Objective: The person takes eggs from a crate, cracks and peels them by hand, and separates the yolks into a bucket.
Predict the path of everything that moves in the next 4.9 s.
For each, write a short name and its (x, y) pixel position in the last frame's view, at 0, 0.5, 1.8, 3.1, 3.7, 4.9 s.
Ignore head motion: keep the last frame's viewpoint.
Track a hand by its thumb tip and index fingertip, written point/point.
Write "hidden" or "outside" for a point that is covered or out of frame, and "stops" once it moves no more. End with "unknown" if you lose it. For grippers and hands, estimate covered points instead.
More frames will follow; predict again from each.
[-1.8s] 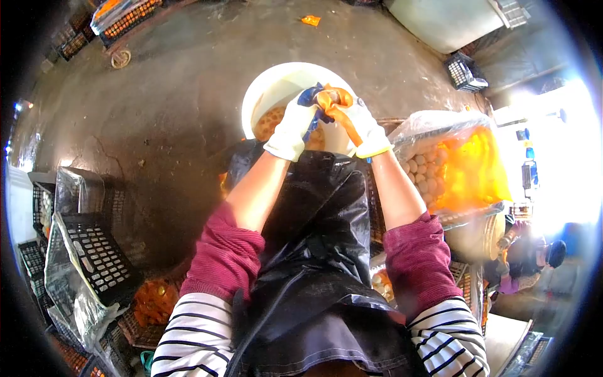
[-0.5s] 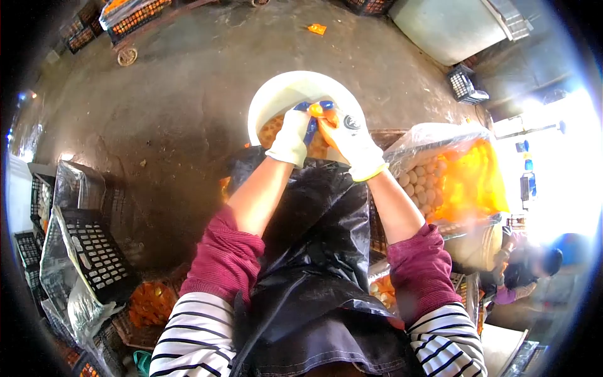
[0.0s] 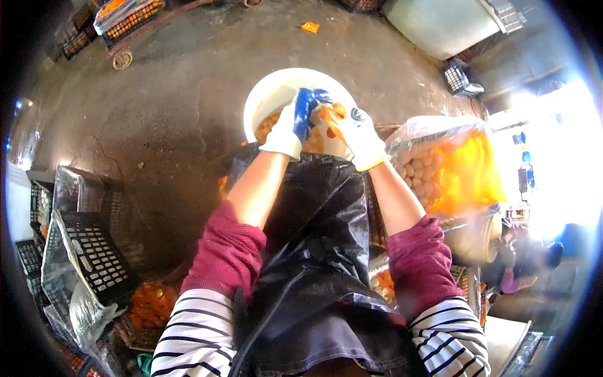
pale egg: (323, 113) (433, 248) hidden hidden hidden hidden
pale egg: hidden hidden (400, 159) (326, 118) (324, 119) hidden
left hand: (307, 89)/(323, 94) (311, 98)/(320, 100) (327, 108)/(332, 112) (323, 121)/(324, 112) (323, 111)/(323, 113) (311, 105)/(321, 111)
right hand: (329, 116)/(329, 109) (431, 253)/(434, 253) (401, 157)/(400, 149) (327, 118)/(327, 112) (329, 110)/(324, 108) (433, 238)/(431, 236)

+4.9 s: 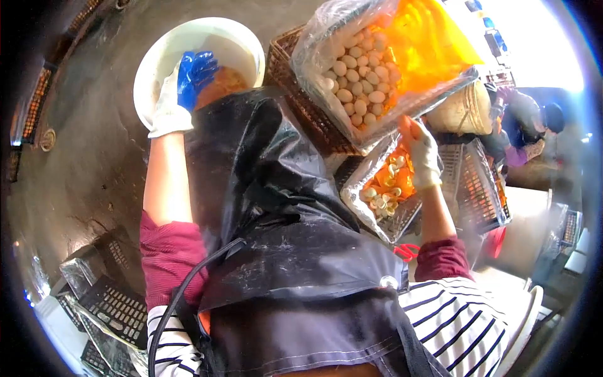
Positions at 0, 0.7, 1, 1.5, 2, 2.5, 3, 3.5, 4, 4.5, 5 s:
pale egg: hidden (320, 54) (250, 57) (207, 57) (200, 60) (193, 64) (186, 65) hidden hidden hidden hidden
left hand: (186, 60)/(203, 57) (198, 55)/(214, 56) (206, 64)/(209, 59) (206, 66)/(203, 49) (194, 60)/(197, 54) (187, 59)/(194, 55) (175, 55)/(188, 47) (174, 59)/(192, 51) (180, 65)/(197, 59) (194, 56)/(213, 57) (196, 58)/(211, 59)
right hand: (405, 129)/(402, 127) (317, 55)/(316, 38) (245, 42)/(245, 45) (210, 56)/(208, 55) (204, 46)/(199, 51) (192, 58)/(191, 55) (197, 60)/(196, 60) (405, 111)/(394, 104) (383, 99)/(383, 91) (369, 107)/(369, 100) (275, 42)/(274, 32)

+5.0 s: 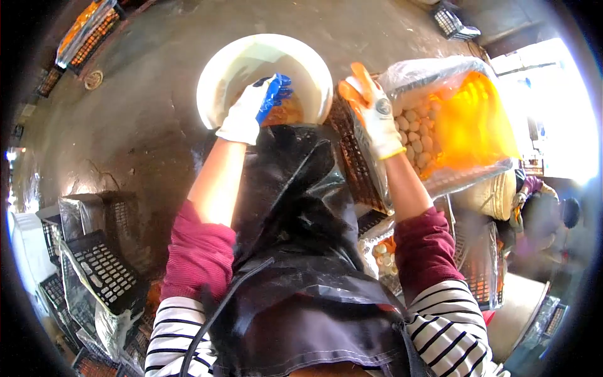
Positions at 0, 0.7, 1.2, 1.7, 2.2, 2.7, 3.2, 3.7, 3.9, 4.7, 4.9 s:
pale egg: (352, 87) (282, 81) (273, 86) (282, 86) (379, 116) hidden hidden hidden hidden hidden hidden
pale egg: hidden hidden hidden hidden hidden hidden hidden (346, 82) (322, 85) (282, 84) (277, 85)
left hand: (276, 77)/(287, 83) (286, 86)/(287, 67) (268, 78)/(276, 80) (284, 79)/(283, 77) (250, 62)/(275, 67) (258, 67)/(278, 74) (259, 65)/(276, 70) (264, 68)/(279, 74) (275, 77)/(281, 76) (280, 86)/(278, 76) (275, 83)/(278, 77)
right hand: (352, 91)/(352, 80) (289, 75)/(282, 75) (285, 78)/(281, 75) (279, 77)/(276, 75) (392, 110)/(367, 113) (439, 213)/(440, 208) (386, 159)/(382, 147) (349, 76)/(346, 67) (324, 76)/(322, 76) (284, 80)/(282, 77) (280, 77)/(276, 74)

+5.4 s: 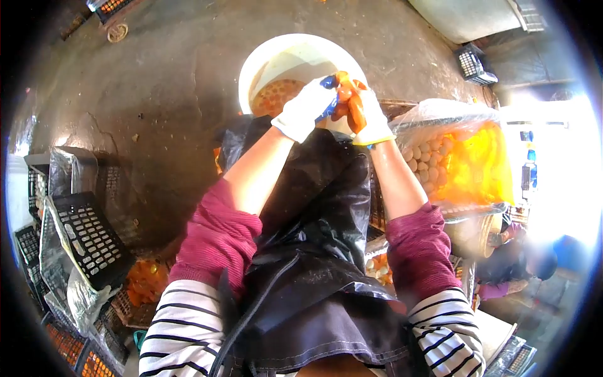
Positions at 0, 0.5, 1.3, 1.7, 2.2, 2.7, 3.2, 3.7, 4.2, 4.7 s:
pale egg: (339, 90) (356, 72) (424, 72) hidden hidden hidden hidden hidden hidden hidden
pale egg: hidden hidden hidden hidden hidden (401, 177) (371, 108) (339, 91) (338, 85) (329, 79)
left hand: (340, 83)/(344, 83) (311, 61)/(328, 71) (305, 62)/(322, 72) (317, 71)/(329, 78) (306, 79)/(323, 87) (341, 87)/(344, 94) (334, 97)/(334, 91) (336, 100)/(339, 85) (331, 85)/(335, 75) (328, 74)/(333, 71)
right hand: (349, 80)/(340, 80) (369, 64)/(363, 65) (434, 80)/(427, 66) (429, 257)/(426, 256) (400, 184)/(401, 179) (404, 191)/(404, 173) (378, 102)/(372, 100) (340, 86)/(340, 87) (352, 77)/(345, 78) (334, 85)/(333, 79)

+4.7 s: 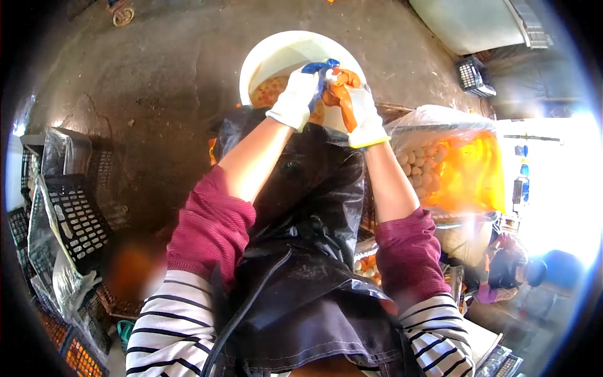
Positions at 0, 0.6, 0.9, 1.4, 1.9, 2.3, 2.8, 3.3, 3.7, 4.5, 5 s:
pale egg: (331, 76) (328, 79) (349, 90) hidden hidden hidden hidden hidden hidden hidden hidden
pale egg: hidden hidden hidden hidden hidden hidden (400, 168) (366, 102) (334, 90) (327, 81) (333, 82)
left hand: (330, 71)/(335, 69) (328, 68)/(337, 71) (328, 58)/(343, 72) (319, 65)/(333, 72) (333, 84)/(335, 88) (347, 96)/(345, 97) (333, 95)/(331, 95) (347, 93)/(348, 89) (339, 99)/(337, 86) (324, 72)/(332, 70) (332, 77)/(333, 77)
right hand: (335, 83)/(334, 77) (324, 80)/(328, 65) (361, 82)/(353, 79) (413, 258)/(416, 255) (388, 179)/(393, 172) (394, 194)/(393, 187) (397, 170)/(399, 156) (366, 99)/(364, 96) (332, 94)/(331, 89) (339, 80)/(331, 74) (340, 77)/(333, 73)

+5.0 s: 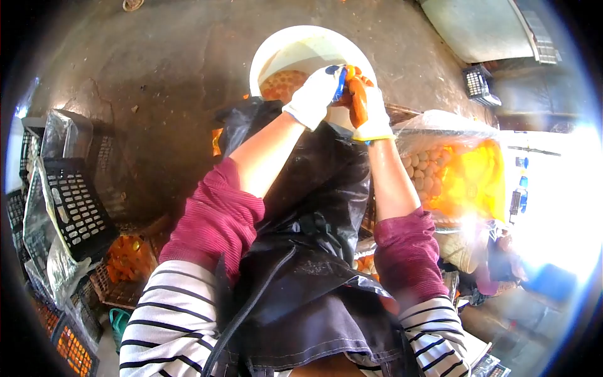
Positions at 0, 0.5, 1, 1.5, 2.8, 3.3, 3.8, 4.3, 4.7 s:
pale egg: (346, 79) (361, 70) (362, 50) (369, 41) hidden hidden hidden hidden hidden
pale egg: hidden hidden hidden hidden hidden hidden (398, 114) (348, 91) (345, 92)
left hand: (345, 74)/(346, 74) (351, 68)/(356, 68) (338, 55)/(353, 64) (334, 54)/(347, 65) (343, 74)/(349, 83) (348, 78)/(351, 86) (350, 79)/(351, 86) (346, 101)/(353, 83) (339, 93)/(340, 84)
right hand: (353, 75)/(346, 70) (369, 66)/(366, 60) (378, 50)/(380, 38) (385, 49)/(389, 31) (419, 230)/(423, 225) (403, 171)/(402, 166) (400, 118)/(406, 106) (347, 90)/(344, 90) (351, 89)/(345, 87)

